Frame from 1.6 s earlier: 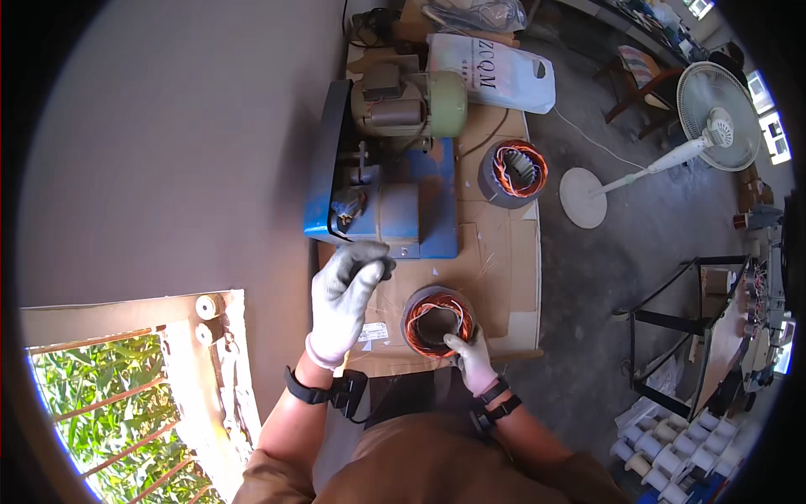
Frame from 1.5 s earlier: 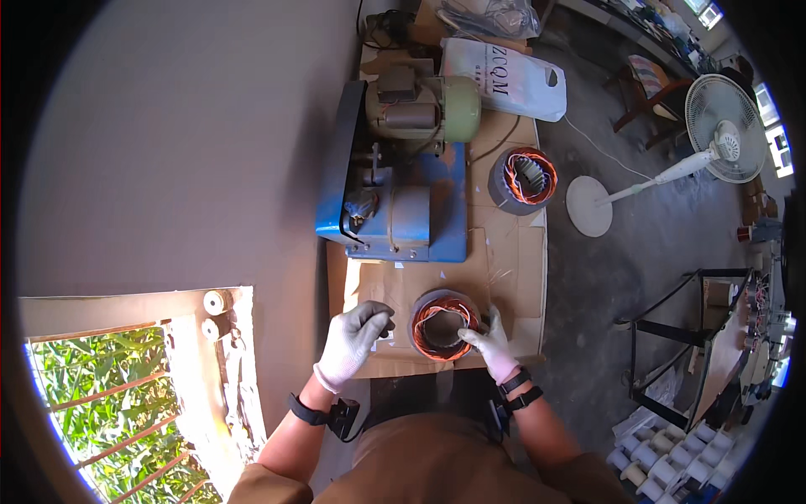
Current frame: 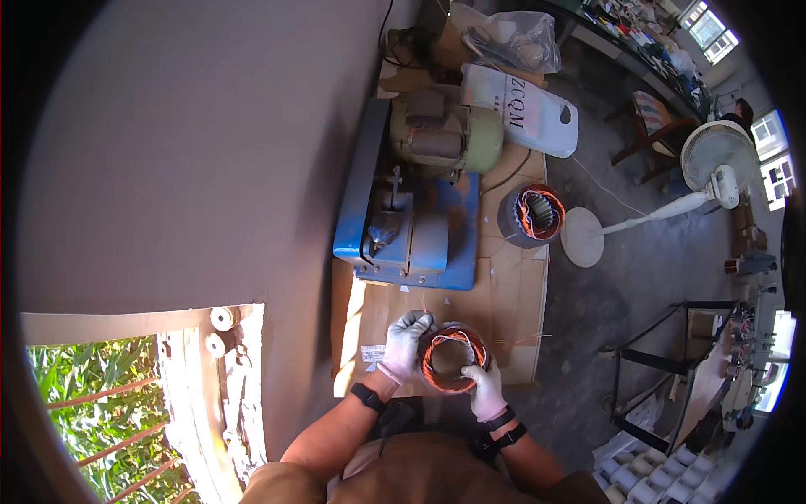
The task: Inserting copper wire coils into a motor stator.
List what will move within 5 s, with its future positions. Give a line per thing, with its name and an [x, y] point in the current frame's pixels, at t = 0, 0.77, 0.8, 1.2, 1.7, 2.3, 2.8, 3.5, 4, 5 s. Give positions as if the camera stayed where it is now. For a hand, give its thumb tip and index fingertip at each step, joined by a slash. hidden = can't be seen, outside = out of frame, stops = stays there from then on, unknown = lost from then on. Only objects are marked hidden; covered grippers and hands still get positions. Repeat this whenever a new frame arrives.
grey motor stator with copper windings: [453, 358] [442, 326] [442, 327] [442, 326] [447, 333] [454, 350] [456, 356] [448, 363] stops
left hand: [426, 315]/[431, 316] [416, 277]/[421, 275] [416, 277]/[421, 275] [417, 277]/[421, 275] [416, 289]/[423, 288] [440, 307]/[441, 303] [408, 327]/[413, 330] [414, 330]/[417, 330] [406, 320]/[410, 314] [410, 326]/[413, 324]
right hand: [465, 370]/[472, 346] [456, 338]/[457, 323] [457, 338]/[459, 323] [456, 335]/[457, 321] [457, 346]/[460, 328] [455, 371]/[468, 350] [467, 368]/[474, 343] [434, 309]/[441, 296] [421, 317]/[420, 311] [413, 319]/[406, 308]

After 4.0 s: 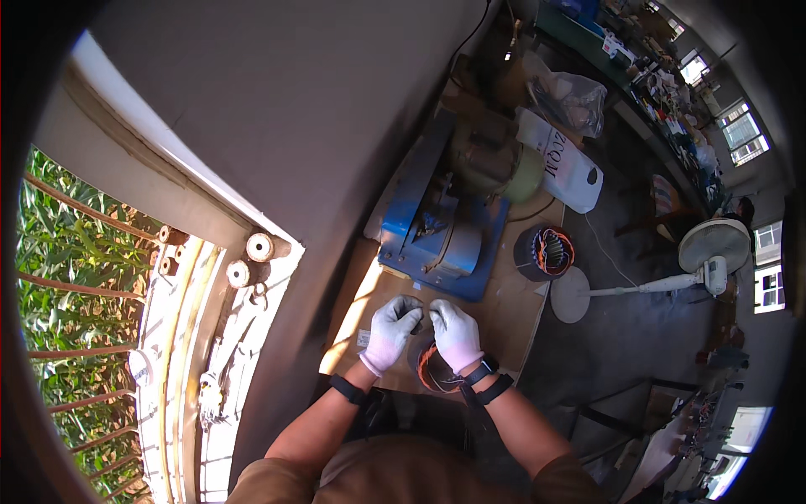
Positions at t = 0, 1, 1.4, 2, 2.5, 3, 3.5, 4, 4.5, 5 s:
grey motor stator with copper windings: [440, 364] [440, 364] [440, 364] [440, 364] [443, 363] [448, 356] [453, 342] [450, 339] [449, 342] [458, 368]
left hand: [418, 311]/[422, 307] [420, 318]/[422, 317] [428, 315]/[427, 315] [431, 317]/[433, 322] [422, 308]/[426, 315] [435, 287]/[439, 292] [438, 272]/[439, 278] [435, 269]/[436, 278] [433, 273]/[435, 282] [445, 318]/[447, 324]
right hand: [432, 312]/[433, 306] [428, 310]/[425, 298] [429, 305]/[428, 301] [438, 300]/[441, 300] [448, 376]/[465, 353] [455, 372]/[462, 349] [459, 358]/[465, 339] [455, 356]/[462, 339] [455, 356]/[463, 341] [462, 384]/[468, 367]

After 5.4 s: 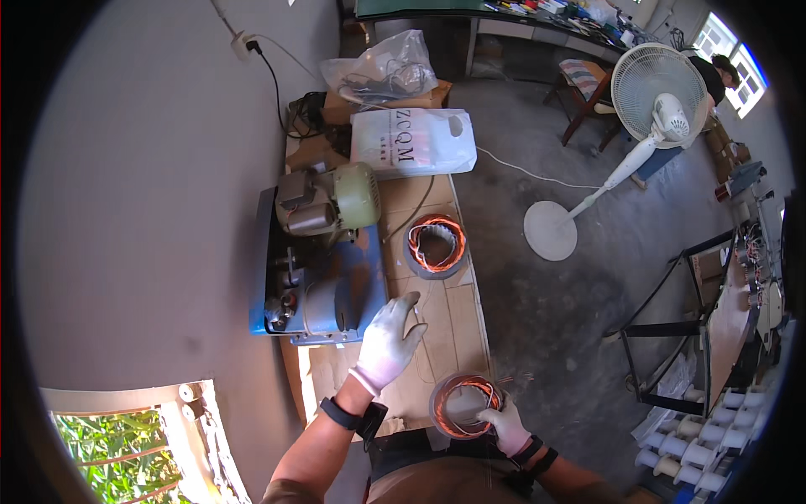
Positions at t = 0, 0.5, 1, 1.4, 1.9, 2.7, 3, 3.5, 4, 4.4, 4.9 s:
grey motor stator with copper windings: [466, 406] [545, 375] [494, 314] [443, 280] [433, 283] stops
grey motor stator with copper windings: [436, 246] [425, 246] [412, 374] [388, 398] [391, 397] [391, 397] [391, 397] [391, 397] [391, 397] [391, 397] [401, 396]
left hand: [421, 326]/[415, 295] [438, 271]/[428, 261] [426, 399]/[410, 378] [377, 420]/[383, 411] [339, 387]/[345, 386] [389, 354]/[388, 352] [384, 352]/[385, 348] [384, 351]/[388, 350] [388, 353]/[390, 350] [388, 353]/[393, 354] [366, 357]/[374, 360]
right hand: [478, 415]/[484, 389] [555, 384]/[563, 365] [507, 317]/[507, 302] [459, 280]/[455, 263] [377, 384]/[372, 366] [393, 341]/[389, 338] [384, 341]/[381, 338] [376, 337]/[374, 337] [384, 334]/[382, 332] [385, 341]/[385, 330] [409, 407]/[428, 372]

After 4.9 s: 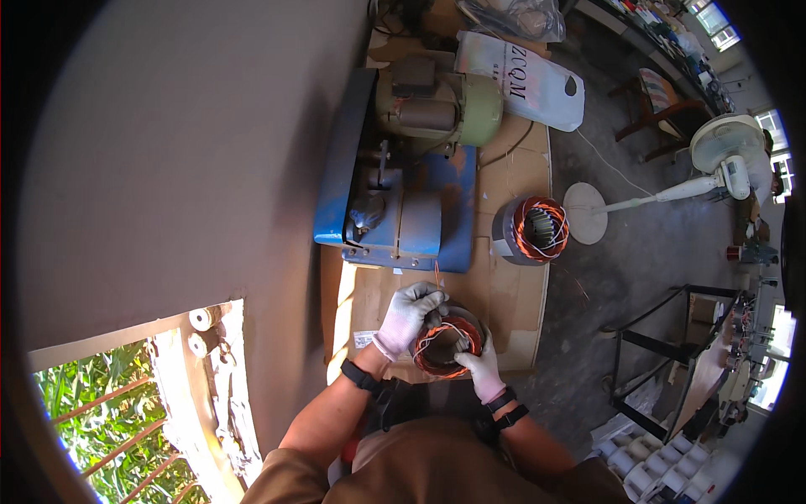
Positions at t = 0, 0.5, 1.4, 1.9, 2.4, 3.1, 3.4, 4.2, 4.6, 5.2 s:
grey motor stator with copper windings: [448, 341] [436, 330] [435, 327] [440, 332] [453, 344] [454, 337] [451, 343] [444, 310] stops
left hand: [439, 293]/[445, 298] [414, 263]/[420, 266] [409, 262]/[415, 265] [408, 280]/[413, 285] [472, 319]/[476, 312] [413, 325]/[419, 324] [412, 306]/[419, 311] [409, 257]/[416, 262] stops
right hand: [455, 356]/[477, 321] [449, 342]/[455, 313] [447, 340]/[456, 312] [448, 345]/[461, 315] [455, 356]/[471, 326] [468, 344]/[475, 305] [464, 356]/[473, 325] [455, 324]/[460, 303] stops

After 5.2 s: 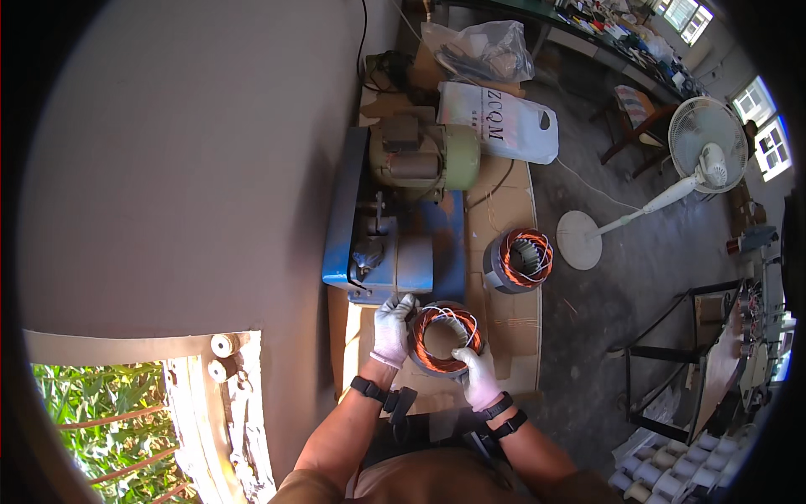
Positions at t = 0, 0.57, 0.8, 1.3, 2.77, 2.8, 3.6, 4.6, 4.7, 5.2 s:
grey motor stator with copper windings: [446, 338] [455, 370] [454, 370] [454, 382] [454, 382] [454, 382] [454, 382] [464, 380] [455, 385] [450, 357]
left hand: [408, 295]/[413, 299] [410, 334]/[414, 331] [425, 377]/[419, 367] [422, 366]/[422, 366] [400, 385]/[405, 377] [401, 384]/[406, 377] [429, 381]/[422, 376] [416, 364]/[422, 370] [410, 363]/[415, 368] [410, 303]/[413, 306]
right hand: [456, 351]/[457, 335] [465, 384]/[488, 355] [461, 371]/[473, 334] [516, 379]/[520, 351] [422, 395]/[431, 396] [422, 395]/[431, 396] [417, 364]/[421, 361] [472, 389]/[473, 356] [470, 389]/[473, 356] [462, 365]/[467, 344]

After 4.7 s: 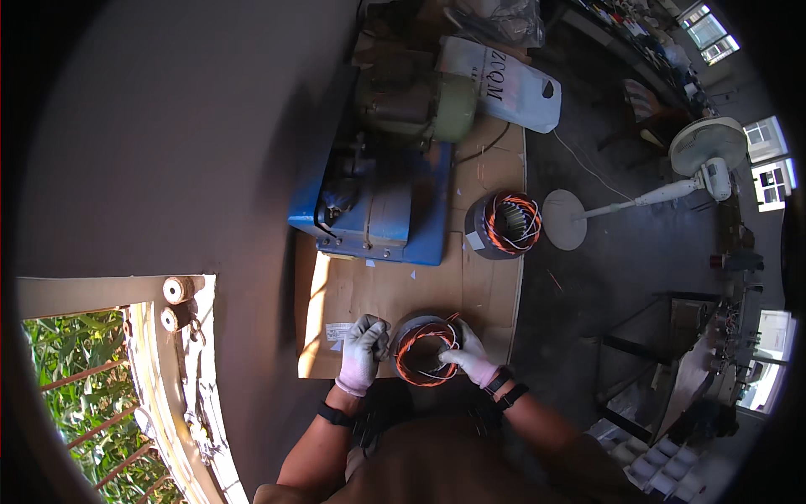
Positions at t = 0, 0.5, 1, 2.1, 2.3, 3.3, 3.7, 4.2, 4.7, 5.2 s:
grey motor stator with copper windings: [504, 224] [504, 224] [504, 224] [504, 224] [504, 224] [504, 224] [504, 224] [498, 219] [503, 273] hidden
grey motor stator with copper windings: [426, 350] [423, 320] [424, 313] [429, 339] [431, 340] [423, 339] [448, 360] [556, 414] [592, 410] [666, 321]
left hand: [379, 323]/[384, 328] [385, 256]/[388, 260] [382, 246]/[385, 251] [383, 291]/[390, 296] [391, 299]/[396, 304] [338, 305]/[345, 297] [379, 328]/[370, 302] [488, 251]/[483, 227] [494, 281]/[475, 238] [595, 308]/[578, 289]
right hand: [440, 356]/[447, 321] [435, 330]/[442, 309] [434, 324]/[440, 304] [440, 350]/[450, 322] [443, 352]/[452, 323] [434, 348]/[445, 322] [462, 367]/[466, 349] [564, 424]/[568, 418] [600, 418]/[596, 417] [672, 325]/[669, 326]

